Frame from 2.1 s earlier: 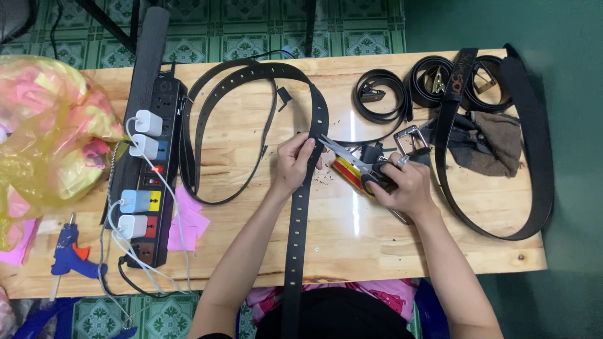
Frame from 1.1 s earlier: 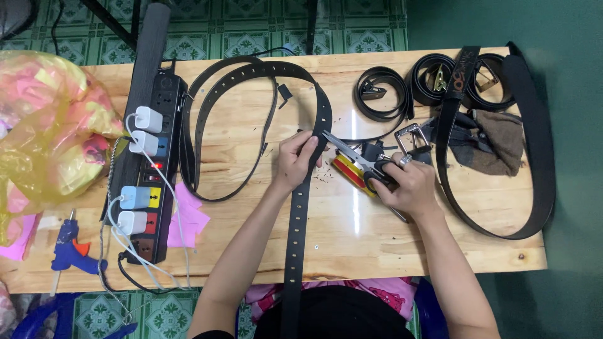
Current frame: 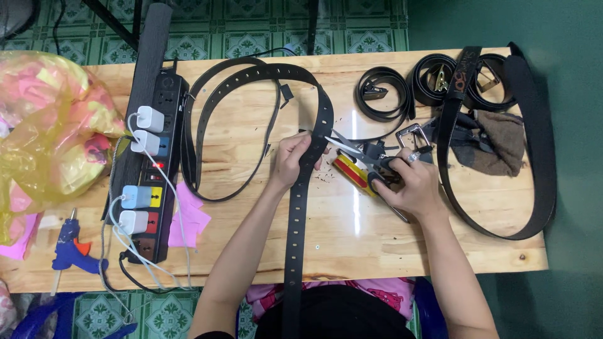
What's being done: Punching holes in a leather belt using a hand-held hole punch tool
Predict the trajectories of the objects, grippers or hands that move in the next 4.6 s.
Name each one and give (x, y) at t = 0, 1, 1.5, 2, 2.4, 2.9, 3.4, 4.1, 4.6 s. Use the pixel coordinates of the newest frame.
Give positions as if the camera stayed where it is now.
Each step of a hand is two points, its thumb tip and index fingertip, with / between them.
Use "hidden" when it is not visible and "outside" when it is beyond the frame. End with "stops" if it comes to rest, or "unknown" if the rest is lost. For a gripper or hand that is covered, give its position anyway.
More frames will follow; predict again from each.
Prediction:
black perforated leather belt: (324, 122) (328, 123) (327, 125) (330, 125) stops
left hand: (313, 137)/(321, 163) (317, 141)/(323, 135) (317, 139)/(327, 147) (315, 142)/(323, 148) (315, 141)/(323, 147) (315, 142)/(324, 142) (313, 142)/(322, 146) (314, 144)/(321, 154) (313, 143)/(320, 153)

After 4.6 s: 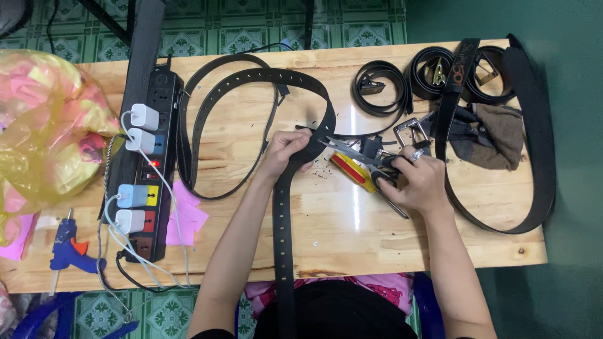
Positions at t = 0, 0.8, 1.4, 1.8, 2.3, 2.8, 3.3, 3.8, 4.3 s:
left hand: (310, 139)/(316, 149) (307, 135)/(316, 136) (305, 128)/(319, 118) (305, 131)/(317, 122) (311, 134)/(320, 125) stops

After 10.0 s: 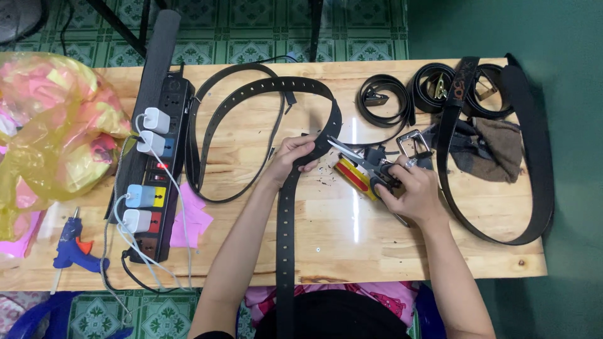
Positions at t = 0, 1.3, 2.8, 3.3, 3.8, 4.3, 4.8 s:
right hand: (375, 183)/(393, 180) (374, 185)/(392, 182) (376, 193)/(395, 189) (380, 193)/(402, 193) (373, 192)/(395, 186) stops

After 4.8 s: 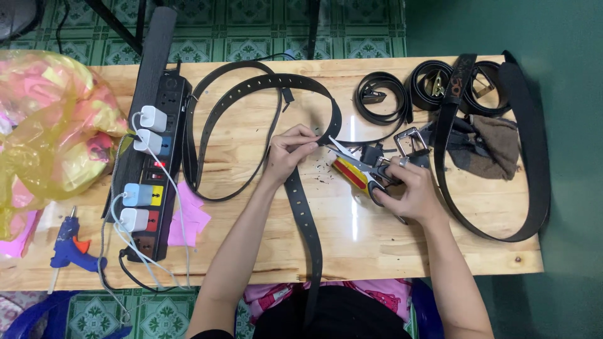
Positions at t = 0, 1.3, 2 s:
black-handled scissors: (365, 168) (363, 163) (370, 155)
left hand: (319, 145)/(320, 135) (308, 134)/(320, 124) (307, 137)/(323, 120)
right hand: (371, 189)/(390, 185) (374, 172)/(381, 169) (377, 175)/(393, 170)

